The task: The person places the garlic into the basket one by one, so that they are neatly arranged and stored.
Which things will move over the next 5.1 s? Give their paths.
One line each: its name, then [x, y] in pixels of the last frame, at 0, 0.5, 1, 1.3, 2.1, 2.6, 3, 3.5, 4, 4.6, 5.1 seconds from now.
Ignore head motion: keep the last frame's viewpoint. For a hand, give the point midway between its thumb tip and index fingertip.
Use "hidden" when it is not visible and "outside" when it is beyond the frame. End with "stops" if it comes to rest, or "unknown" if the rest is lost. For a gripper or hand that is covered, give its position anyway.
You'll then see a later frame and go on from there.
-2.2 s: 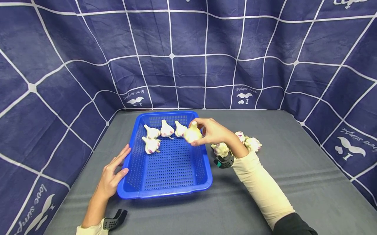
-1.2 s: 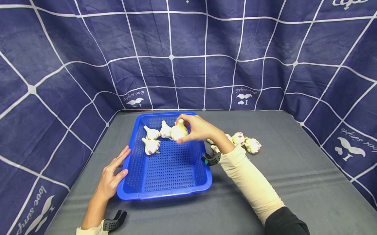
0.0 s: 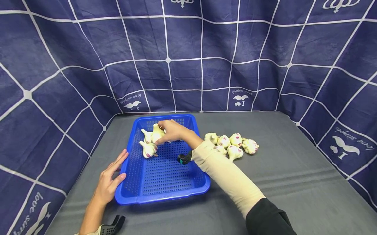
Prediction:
white garlic bulb: [157, 136] [160, 141] [162, 147] stops
right hand: [154, 139] [157, 144] [160, 150] [160, 149] [160, 149] [159, 142] [160, 136] [164, 132] [172, 130] [186, 132] [200, 134]

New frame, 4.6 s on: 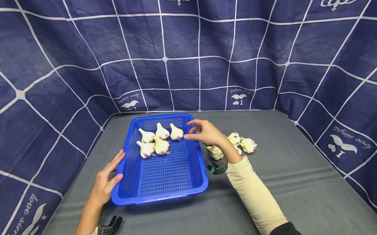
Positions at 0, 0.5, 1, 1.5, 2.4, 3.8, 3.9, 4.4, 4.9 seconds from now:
white garlic bulb: [216, 153] [216, 153] [216, 153] [216, 153] [216, 153] [217, 150] [217, 149] [217, 139] [217, 136]
right hand: [183, 131] [197, 134] [210, 137] [213, 141] [211, 148] [213, 150] [213, 149] [214, 142] [215, 140]

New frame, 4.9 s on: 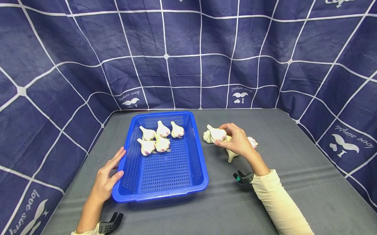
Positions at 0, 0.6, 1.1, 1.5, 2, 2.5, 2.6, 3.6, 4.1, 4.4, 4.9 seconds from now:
white garlic bulb: [218, 134] [214, 136] [211, 133] [206, 131] [200, 132] [194, 132] [193, 132] [181, 130] [175, 130] [174, 134] [175, 140]
right hand: [216, 138] [213, 140] [209, 137] [203, 133] [197, 132] [192, 133] [191, 133] [179, 132] [173, 133] [172, 136] [173, 142]

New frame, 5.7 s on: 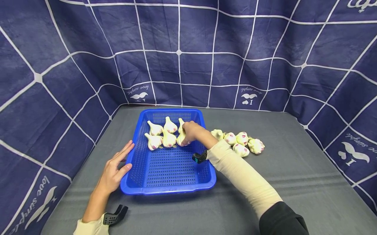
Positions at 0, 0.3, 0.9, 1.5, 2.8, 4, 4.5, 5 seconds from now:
right hand: [180, 141] [181, 139] [181, 138] [181, 137] [180, 140] [197, 128] [210, 129] [223, 133]

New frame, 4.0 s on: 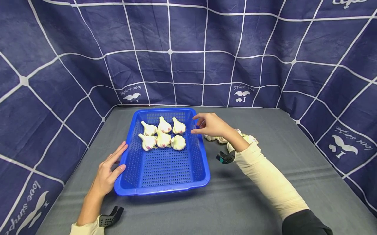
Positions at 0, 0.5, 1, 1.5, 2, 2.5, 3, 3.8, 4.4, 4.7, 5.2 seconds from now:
right hand: [190, 126] [202, 127] [215, 132] [226, 136] [233, 142] [234, 147] [234, 148] [235, 149] [234, 148] [234, 147] [231, 143]

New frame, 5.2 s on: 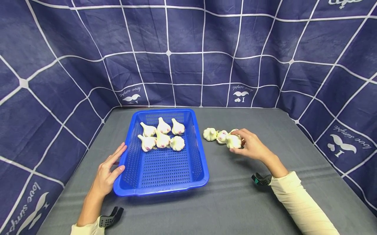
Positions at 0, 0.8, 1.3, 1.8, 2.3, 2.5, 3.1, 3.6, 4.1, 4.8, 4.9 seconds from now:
white garlic bulb: [233, 142] [227, 139] [221, 137] [213, 135] [202, 133] [195, 133] [182, 134] [170, 136] [158, 139] [143, 144] [143, 145]
right hand: [230, 143] [224, 142] [217, 140] [210, 137] [198, 135] [192, 135] [178, 136] [165, 138] [153, 141] [137, 147] [137, 147]

